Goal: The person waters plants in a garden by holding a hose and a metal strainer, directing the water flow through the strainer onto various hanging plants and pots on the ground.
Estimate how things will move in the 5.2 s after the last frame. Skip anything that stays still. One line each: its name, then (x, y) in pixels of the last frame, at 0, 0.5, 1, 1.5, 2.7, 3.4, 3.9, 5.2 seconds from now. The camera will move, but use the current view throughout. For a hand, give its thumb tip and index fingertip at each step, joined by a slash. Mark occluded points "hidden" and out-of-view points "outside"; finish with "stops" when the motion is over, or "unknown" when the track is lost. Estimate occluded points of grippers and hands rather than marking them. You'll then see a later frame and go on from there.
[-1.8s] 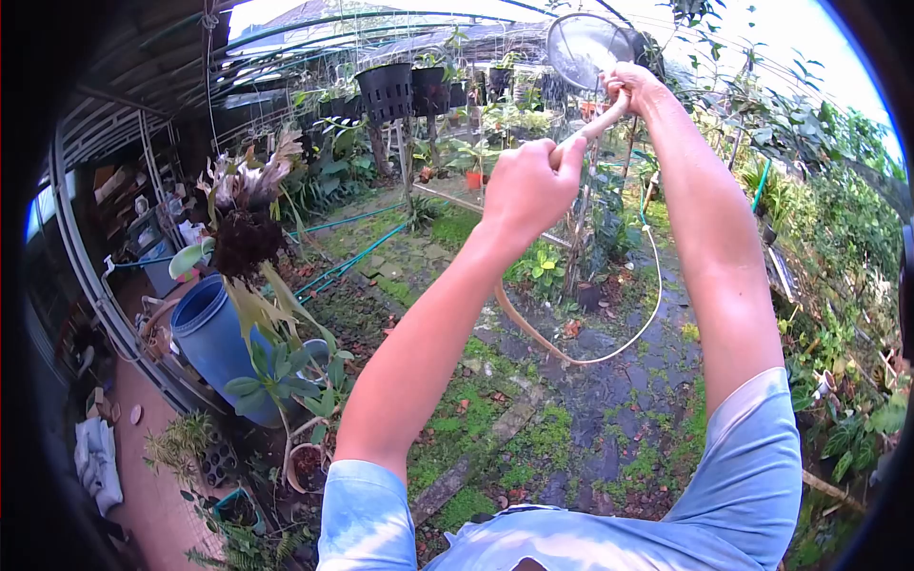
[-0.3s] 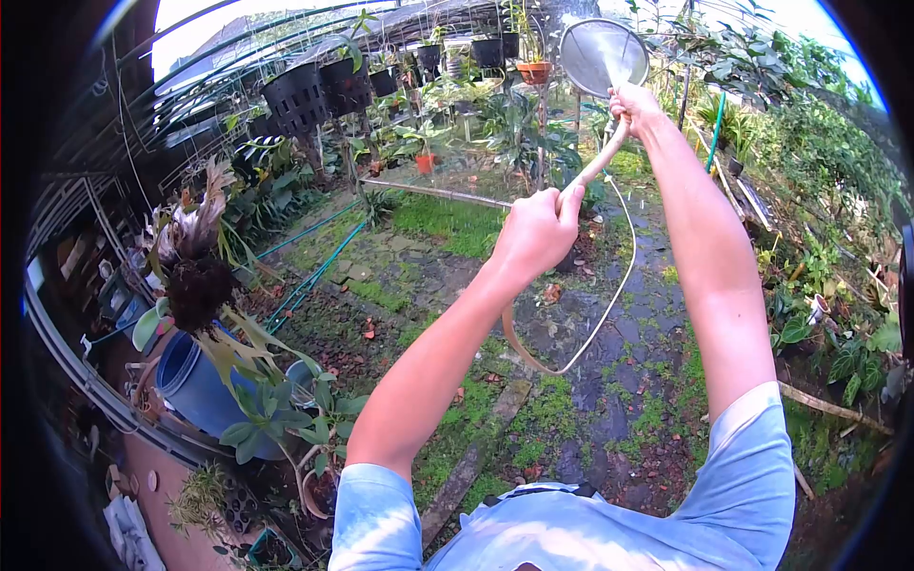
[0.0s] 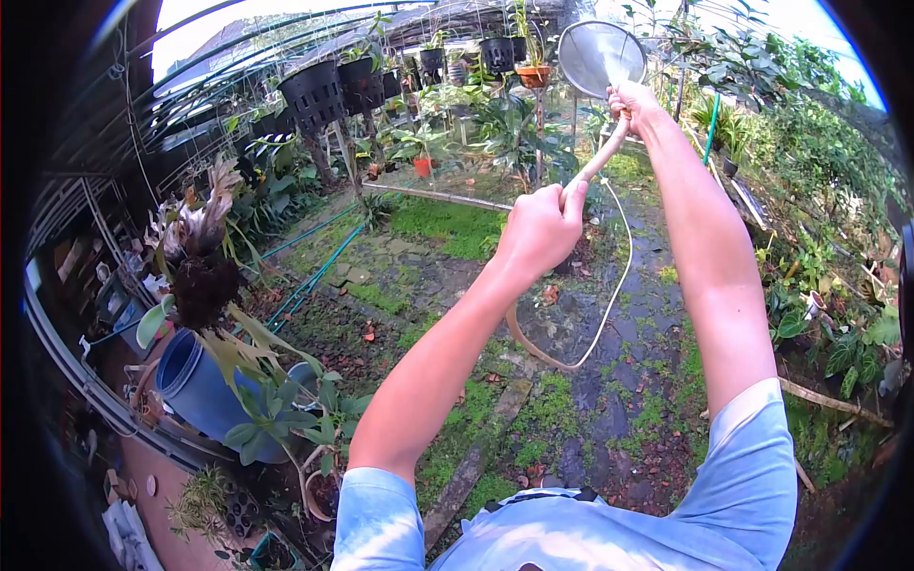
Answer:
round metal mesh strainer: (601, 60) (602, 68) (633, 80) (613, 160) (643, 133) (644, 107) (637, 114) (615, 106)
beige garden hose: (597, 163) (626, 168) (672, 178) (612, 279) (631, 230) (650, 195) (643, 204) (633, 201)
left hand: (581, 190)/(563, 218) (618, 191)/(596, 220) (675, 199)/(653, 221) (605, 302)/(590, 321) (633, 243)/(614, 263) (651, 205)/(642, 221) (641, 213)/(632, 229) (632, 210)/(626, 221)
right hand: (612, 80)/(607, 86) (630, 92)/(621, 93) (662, 107)/(653, 108) (620, 196)/(615, 199) (650, 156)/(646, 163) (651, 134)/(647, 137) (645, 142)/(641, 147) (632, 133)/(628, 137)

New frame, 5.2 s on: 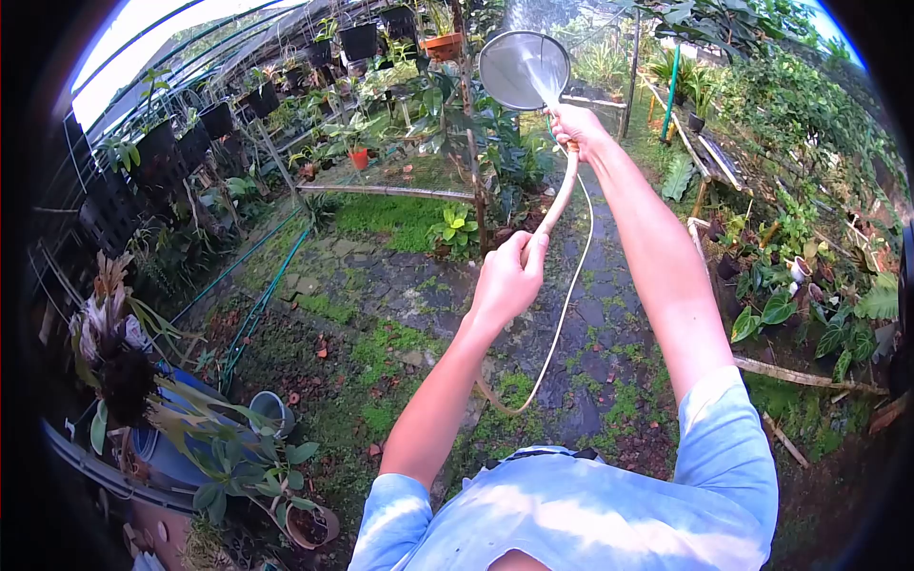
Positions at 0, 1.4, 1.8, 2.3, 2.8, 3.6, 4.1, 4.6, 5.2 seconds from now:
round metal mesh strainer: (524, 71) (467, 76) (496, 69) (568, 79) (569, 102) (521, 212) (505, 237) (541, 260) (567, 224)
beige garden hose: (554, 211) (479, 226) (500, 224) (562, 200) (592, 212) (530, 315) (518, 333) (547, 343) (561, 316)
left hand: (543, 239)/(538, 251) (449, 268)/(452, 279) (471, 265)/(471, 275) (554, 220)/(548, 233) (592, 228)/(585, 233) (518, 334)/(515, 335) (503, 351)/(498, 351) (534, 349)/(530, 350) (548, 325)/(542, 325)
right hand: (552, 106)/(548, 112) (489, 115)/(482, 122) (516, 112)/(510, 117) (574, 113)/(568, 119) (586, 138)/(579, 141) (534, 249)/(527, 253) (521, 270)/(515, 274) (556, 291)/(550, 294) (576, 258)/(568, 262)

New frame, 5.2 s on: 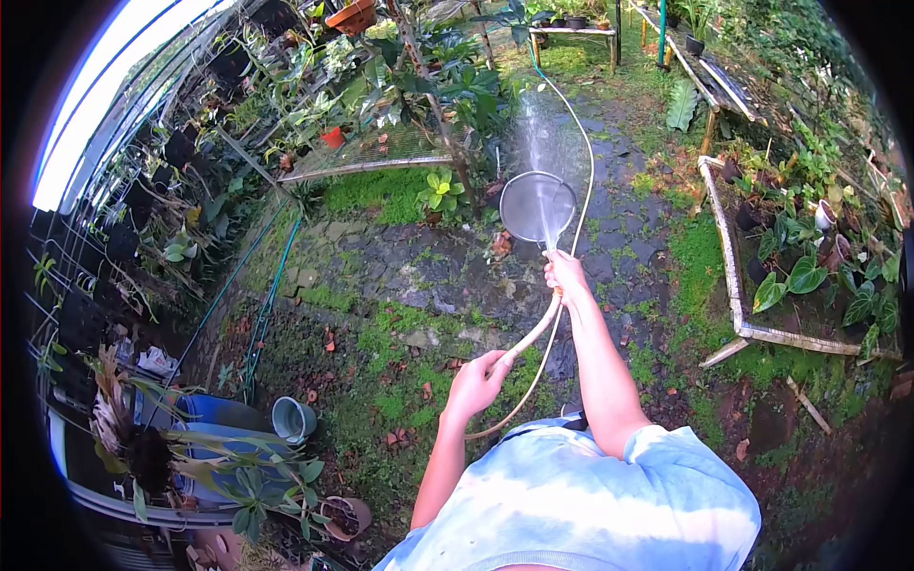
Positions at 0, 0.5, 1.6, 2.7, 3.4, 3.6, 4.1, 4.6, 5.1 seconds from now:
round metal mesh strainer: (537, 207) (520, 200) (526, 183) (507, 249) (436, 264) (369, 269) hidden hidden hidden
beige garden hose: (533, 335) (528, 338) (549, 323) (518, 376) (470, 429) (418, 482) hidden hidden hidden
left hand: (509, 361)/(506, 355) (506, 368)/(504, 359) (536, 349)/(528, 357) (493, 408)/(484, 405) (439, 505)/(441, 491) outside/(397, 552) unknown
right hand: (552, 251)/(544, 255) (541, 245)/(532, 251) (551, 230)/(541, 235) (529, 290)/(522, 295) (471, 296)/(467, 311) (401, 279)/(414, 318) unknown

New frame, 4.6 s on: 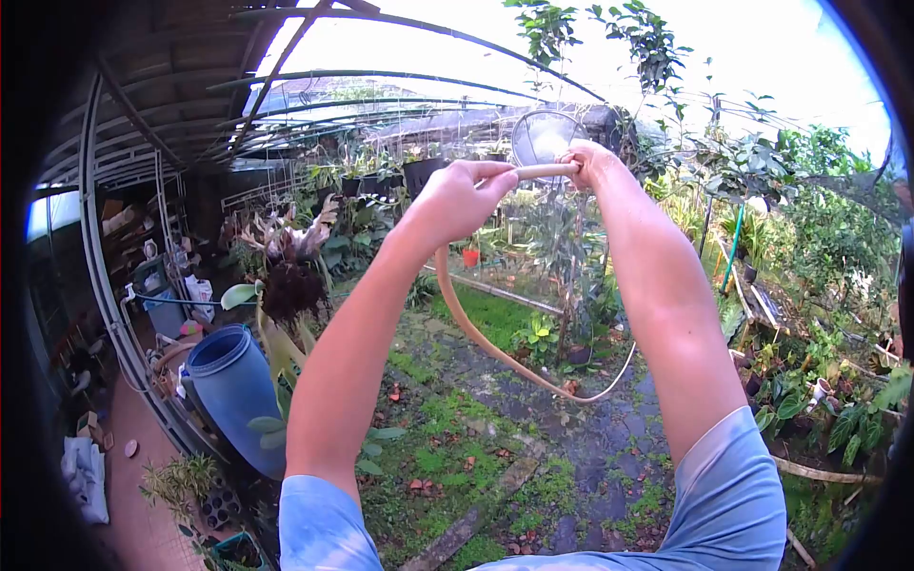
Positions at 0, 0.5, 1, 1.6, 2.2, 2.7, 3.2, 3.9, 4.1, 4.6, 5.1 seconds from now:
round metal mesh strainer: (548, 143) (512, 156) (521, 161) (507, 155) (519, 196) (529, 202) (562, 211) (546, 213) (532, 214) (525, 210) (517, 219)
beige garden hose: (538, 171) (488, 198) (498, 221) (501, 237) (526, 298) (544, 309) (567, 301) (528, 308) (518, 304) (508, 307) (517, 319)
left hand: (516, 180)/(505, 176) (444, 211)/(444, 204) (450, 237)/(452, 226) (453, 257)/(455, 241) (485, 317)/(490, 303) (514, 335)/(514, 318) (539, 326)/(537, 311) (487, 334)/(490, 319) (474, 329)/(477, 314) (461, 334)/(465, 319) (470, 345)/(475, 328)
right hand: (561, 150)/(556, 152) (522, 170)/(519, 170) (535, 182)/(532, 180) (529, 180)/(520, 181) (543, 231)/(535, 234) (550, 236)/(546, 242) (577, 236)/(574, 240) (555, 239)/(550, 249) (543, 240)/(538, 243) (538, 243)/(532, 245) (536, 251)/(530, 256)

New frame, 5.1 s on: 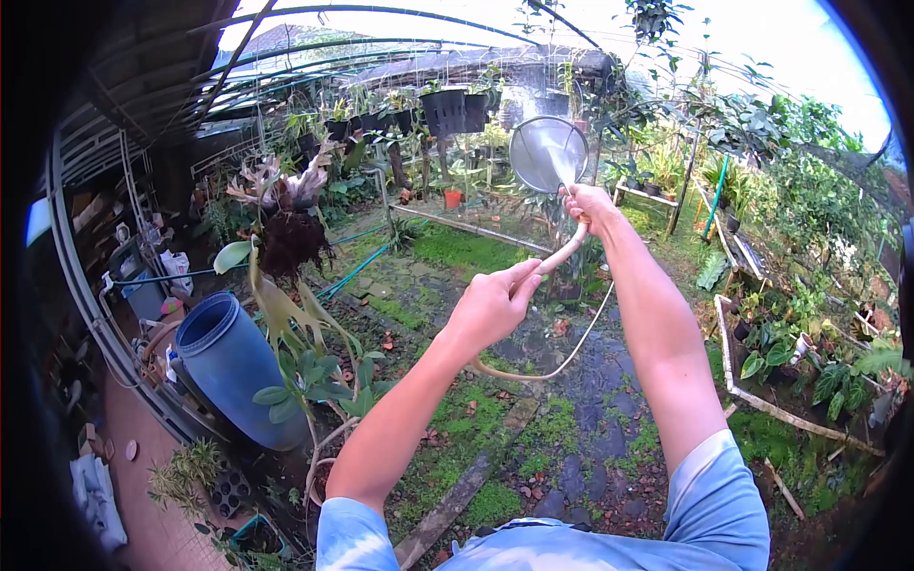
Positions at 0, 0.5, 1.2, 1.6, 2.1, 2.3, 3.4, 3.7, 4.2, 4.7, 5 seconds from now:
round metal mesh strainer: (548, 154) (554, 146) (579, 137) (550, 148) (550, 126) (568, 137) (619, 188) (606, 224) (592, 298) (598, 316) (619, 310)
beige garden hose: (563, 254) (561, 246) (561, 238) (553, 251) (576, 231) (595, 240) (602, 283) (593, 312) (579, 399) (584, 419) (582, 427)
left hand: (536, 281)/(533, 263) (536, 275)/(532, 258) (536, 264)/(532, 250) (531, 276)/(527, 260) (568, 265)/(558, 245) (590, 271)/(578, 251) (587, 308)/(583, 290) (574, 332)/(571, 317) (561, 418)/(559, 404) (568, 441)/(563, 436) (555, 458)/(546, 464)
right hand: (568, 187)/(562, 192) (571, 181)/(564, 183) (585, 169)/(578, 173) (564, 179)/(559, 185) (572, 157)/(566, 163) (587, 168)/(581, 175) (619, 220)/(613, 224) (611, 258)/(604, 258) (597, 337)/(590, 339) (606, 355)/(599, 356) (623, 347)/(616, 347)

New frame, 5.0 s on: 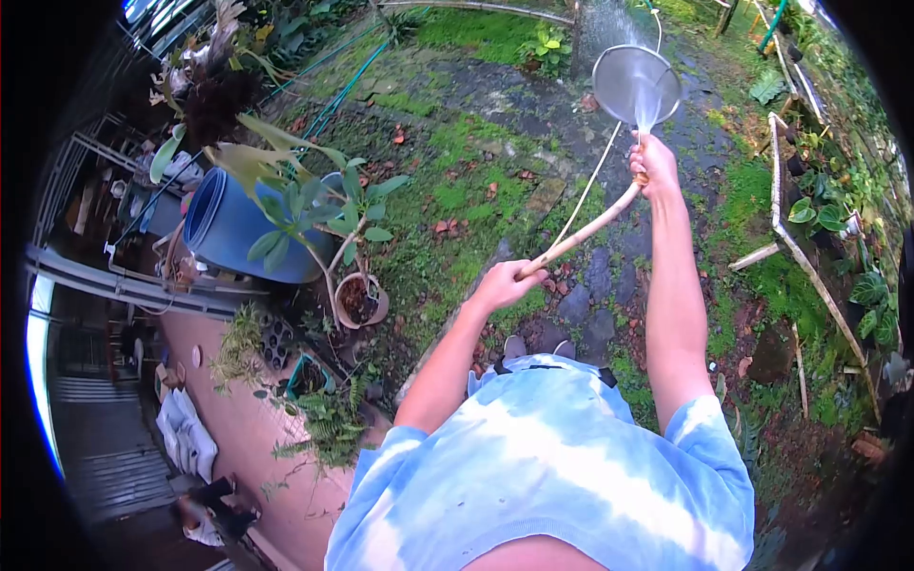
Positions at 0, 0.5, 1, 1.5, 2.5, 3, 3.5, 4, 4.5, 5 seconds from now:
round metal mesh strainer: (636, 86) (632, 125) (702, 90) (689, 109) (778, 128) (687, 96) (677, 84) (757, 100) (764, 143) (794, 164)
beige garden hose: (581, 236) (586, 265) (588, 191) (559, 174) (599, 107) (514, 99) (571, 193) (747, 157) (681, 88) hidden
left hand: (544, 274)/(535, 280) (547, 300)/(537, 311) (500, 237)/(493, 243) (480, 182)/(471, 193) (464, 76)/(451, 84) (392, 114)/(386, 130) (451, 150)/(452, 173) (701, 114)/(698, 134) (628, 22)/(619, 42) unknown
right hand: (641, 135)/(632, 135) (639, 167)/(631, 167) (701, 95)/(702, 99) (676, 141)/(667, 138) (761, 146)/(757, 146) (682, 113)/(680, 111) (692, 117)/(684, 118) (772, 132)/(768, 130) (771, 167)/(768, 165) (801, 188)/(797, 187)

